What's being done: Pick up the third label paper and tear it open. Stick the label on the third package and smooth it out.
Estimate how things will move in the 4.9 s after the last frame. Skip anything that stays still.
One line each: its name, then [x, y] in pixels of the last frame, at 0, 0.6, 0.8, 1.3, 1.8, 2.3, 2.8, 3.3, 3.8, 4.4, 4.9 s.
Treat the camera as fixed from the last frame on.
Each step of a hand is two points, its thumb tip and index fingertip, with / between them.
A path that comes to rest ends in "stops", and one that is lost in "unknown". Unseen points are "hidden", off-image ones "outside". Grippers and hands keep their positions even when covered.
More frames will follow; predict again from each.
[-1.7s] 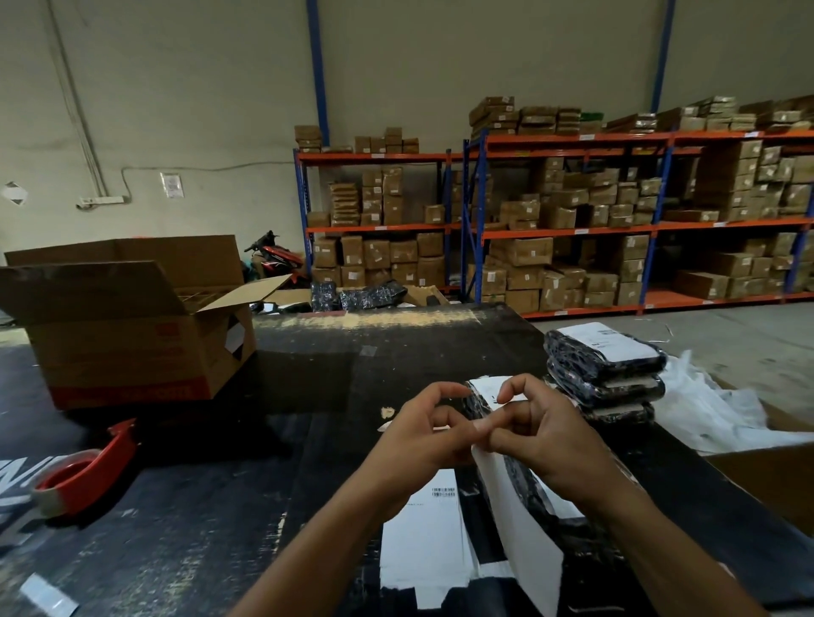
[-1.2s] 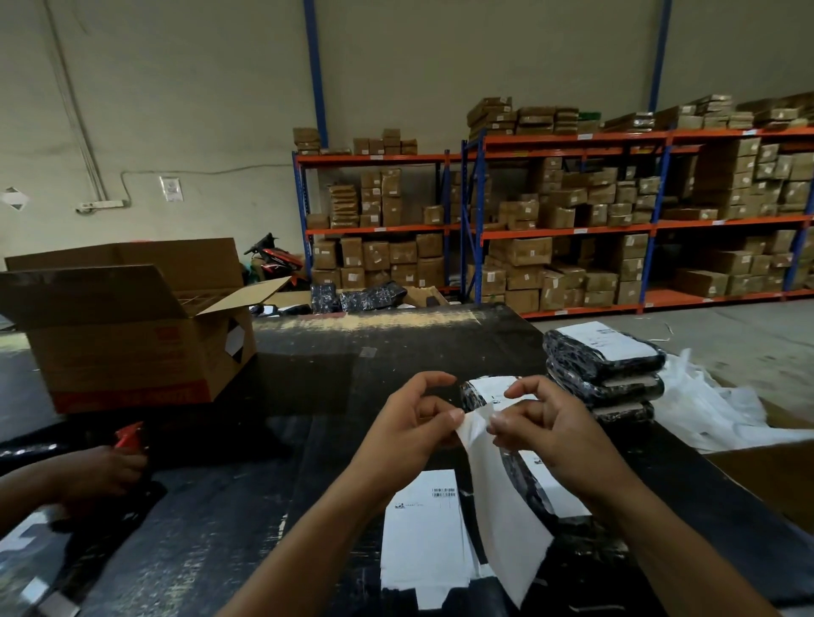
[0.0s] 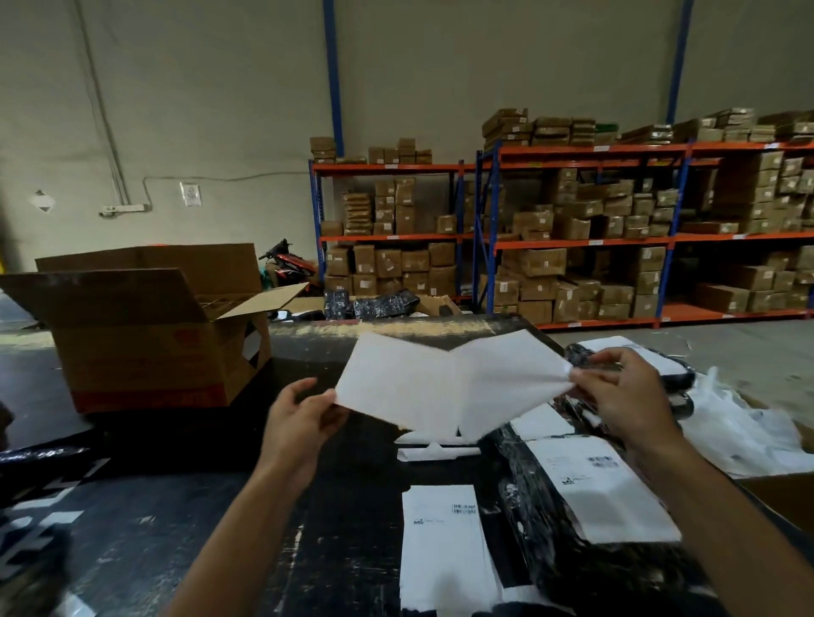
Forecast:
white barcode shipping label: [401, 384] [328, 430] [343, 414] [385, 416] [487, 403] [546, 347] [535, 385] [534, 401] [532, 407] [532, 414] [529, 421]
white label backing sheet: [515, 379] [439, 407] [434, 434] [444, 426] stops
left hand: [330, 393]/[318, 377] [307, 368]/[295, 353] [308, 372]/[297, 357] [357, 356]/[351, 343] [438, 328]/[441, 325] [522, 361]/[514, 342] [517, 403]/[506, 391] [517, 413]/[501, 393] [516, 418]/[500, 390] [516, 419]/[505, 392] [519, 401]/[500, 386]
right hand: [570, 372]/[584, 359] [436, 395]/[427, 395] [434, 416]/[419, 417] [396, 387]/[395, 374] [496, 382]/[482, 368] [562, 344]/[558, 326] [551, 380]/[549, 364] [549, 397]/[545, 382] [546, 403]/[542, 387] [542, 406]/[544, 387] [524, 396]/[527, 384]

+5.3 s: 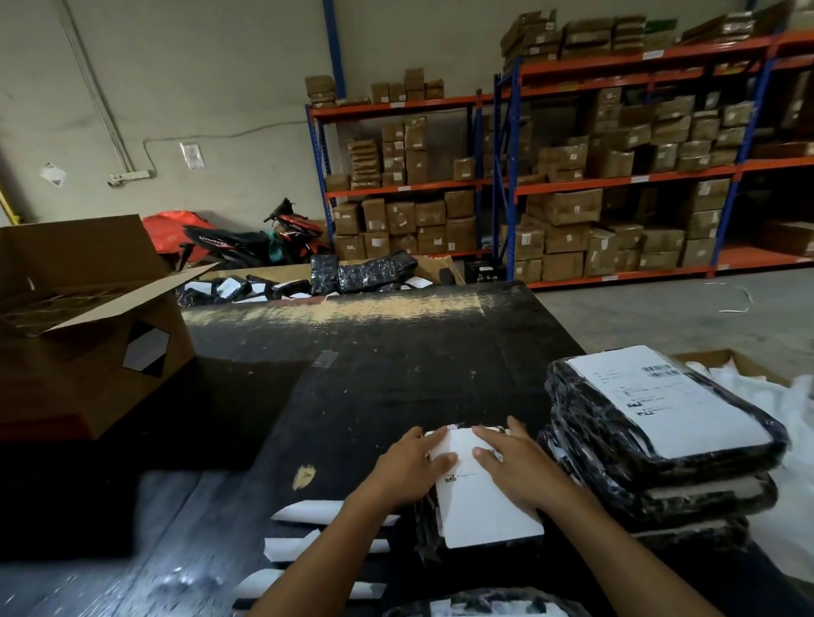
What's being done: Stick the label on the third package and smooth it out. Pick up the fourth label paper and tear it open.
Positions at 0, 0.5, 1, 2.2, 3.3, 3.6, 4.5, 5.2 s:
white barcode shipping label: [482, 489] [483, 486] [484, 487] [480, 492] [486, 459] [478, 490] hidden hidden
black plastic-wrapped package: [482, 497] [482, 497] [482, 497] [480, 497] [482, 454] [479, 463] outside hidden
left hand: [453, 450]/[444, 422] [437, 435]/[442, 424] [452, 429]/[443, 425] [467, 503]/[440, 445] [461, 495]/[433, 406] [454, 507]/[417, 375] outside outside
right hand: [473, 448]/[472, 423] [466, 442]/[477, 416] [468, 446]/[474, 414] [488, 491]/[498, 449] [503, 471]/[510, 417] [506, 473]/[518, 397] outside outside

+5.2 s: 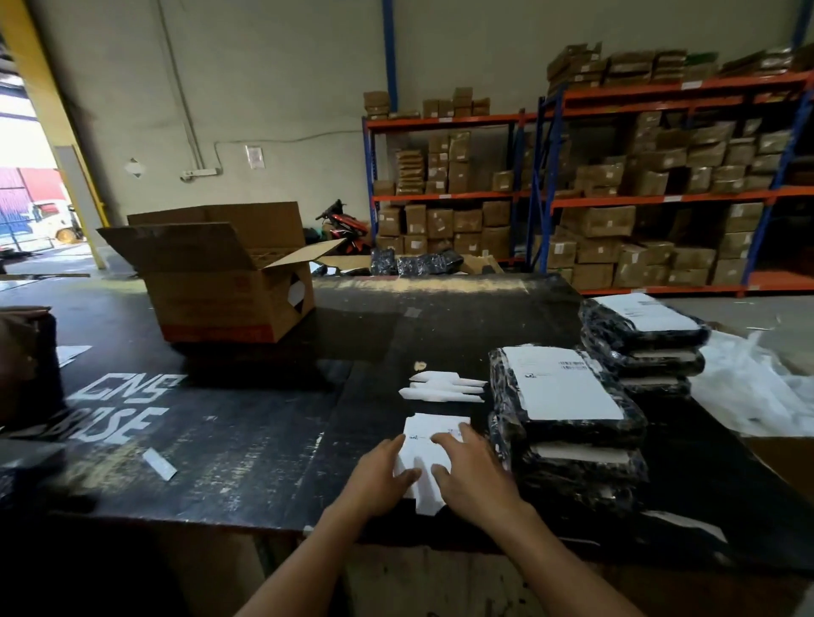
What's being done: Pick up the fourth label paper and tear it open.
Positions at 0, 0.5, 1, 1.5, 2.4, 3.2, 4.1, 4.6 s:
white barcode shipping label: [431, 452] [433, 457] [441, 453] [411, 401] [458, 393] [475, 418] [506, 411] [501, 360]
left hand: [423, 467]/[405, 429] [422, 473]/[408, 453] [420, 473]/[408, 476] [386, 434]/[389, 425] [458, 356]/[469, 336] [473, 353]/[448, 317] [505, 350]/[499, 307] [455, 346]/[450, 302]
right hand: [431, 457]/[430, 429] [445, 459]/[463, 440] [463, 441]/[474, 439] [433, 406]/[432, 415] [537, 356]/[527, 339] [527, 369]/[537, 339] [530, 346]/[538, 329] [569, 348]/[580, 327]

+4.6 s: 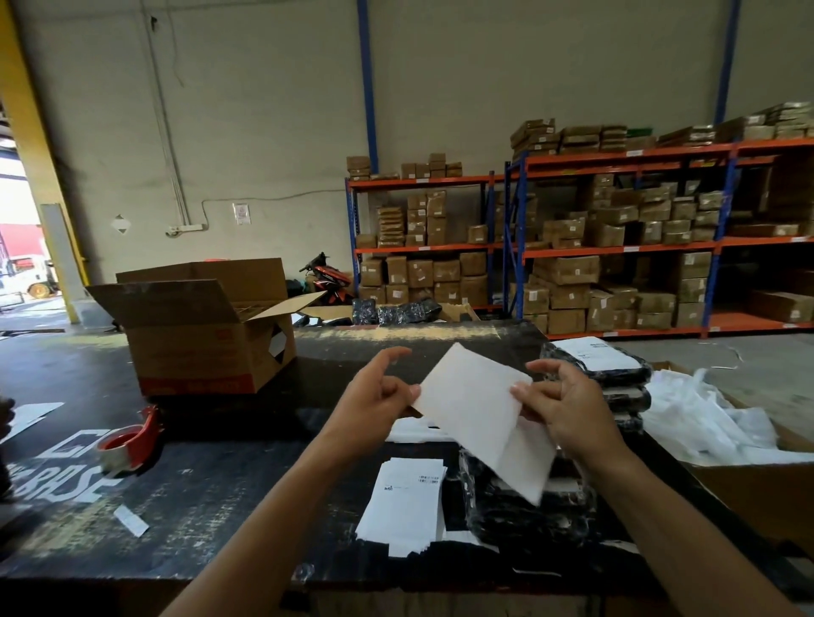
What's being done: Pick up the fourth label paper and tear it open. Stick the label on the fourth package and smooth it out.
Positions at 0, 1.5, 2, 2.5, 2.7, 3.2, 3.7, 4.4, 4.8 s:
white barcode shipping label: [468, 401] [365, 373] [454, 322] [567, 276] [599, 295] [599, 335] [597, 342] stops
white label backing sheet: [529, 461] [424, 394] [424, 394] hidden hidden hidden hidden hidden hidden
left hand: [417, 386]/[413, 348] [346, 333]/[341, 321] [429, 279]/[424, 271] [542, 285]/[518, 265] [576, 300]/[563, 279] [581, 340]/[566, 322] [578, 350]/[565, 328] [577, 346]/[566, 322] [580, 353]/[566, 329]
right hand: [512, 385]/[521, 367] [413, 357]/[406, 350] [452, 304]/[447, 296] [584, 267]/[584, 260] [616, 286]/[612, 279] [612, 335]/[606, 324] [610, 341]/[605, 330] stops

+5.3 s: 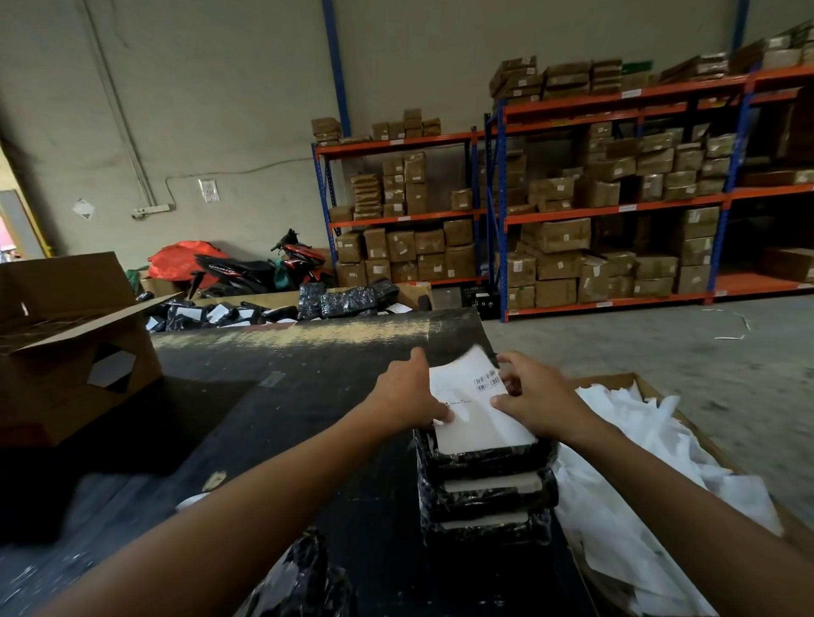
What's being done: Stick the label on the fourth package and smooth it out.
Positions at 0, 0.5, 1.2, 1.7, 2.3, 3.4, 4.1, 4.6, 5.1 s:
white barcode shipping label: [477, 405] [486, 427] [482, 424] [486, 423] [485, 422] [493, 423] outside outside outside
black plastic-wrapped package: [485, 440] [485, 440] [485, 440] [485, 440] [487, 436] [493, 437] outside outside outside
left hand: [453, 413]/[425, 365] [484, 407]/[460, 375] [448, 397]/[426, 380] [469, 412]/[433, 379] [456, 450]/[438, 397] [478, 485]/[449, 400] outside outside outside
right hand: [488, 396]/[493, 351] [475, 393]/[469, 375] [472, 384]/[473, 367] [472, 386]/[477, 354] [514, 416]/[505, 390] [508, 458]/[521, 421] outside outside outside

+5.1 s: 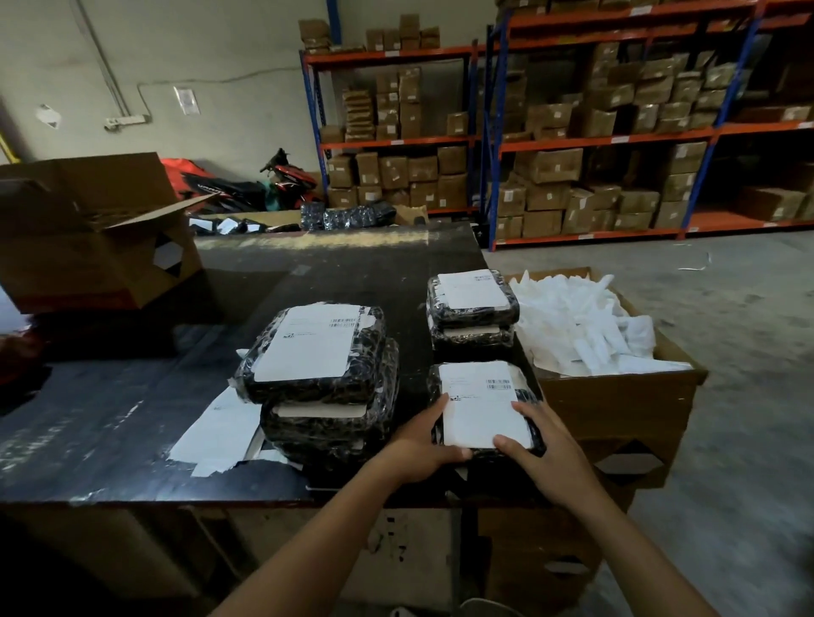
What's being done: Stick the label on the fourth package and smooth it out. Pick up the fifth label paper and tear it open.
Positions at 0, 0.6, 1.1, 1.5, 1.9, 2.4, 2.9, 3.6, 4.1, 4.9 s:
white barcode shipping label: [485, 405] [442, 407] stops
black plastic-wrapped package: [486, 415] [440, 421] stops
white barcode shipping label: [221, 430] [221, 430] [221, 430] [223, 418] [220, 414] [161, 365] [119, 349] [116, 341] [101, 334] [126, 381]
left hand: [468, 451]/[441, 393] [279, 287]/[279, 235] [191, 419]/[201, 398] [200, 437]/[200, 432] [199, 436]/[193, 438] [142, 335]/[164, 338] [121, 311]/[121, 275] [130, 308]/[141, 272] [140, 284]/[141, 252] [148, 307]/[173, 299]
right hand: [496, 435]/[509, 399] [303, 292]/[361, 244] [199, 407]/[232, 398] [243, 416]/[246, 429] [254, 401]/[262, 413] [172, 359]/[174, 380] [162, 294]/[146, 280] [154, 320]/[142, 294] [128, 312]/[136, 279] [147, 307]/[155, 277]

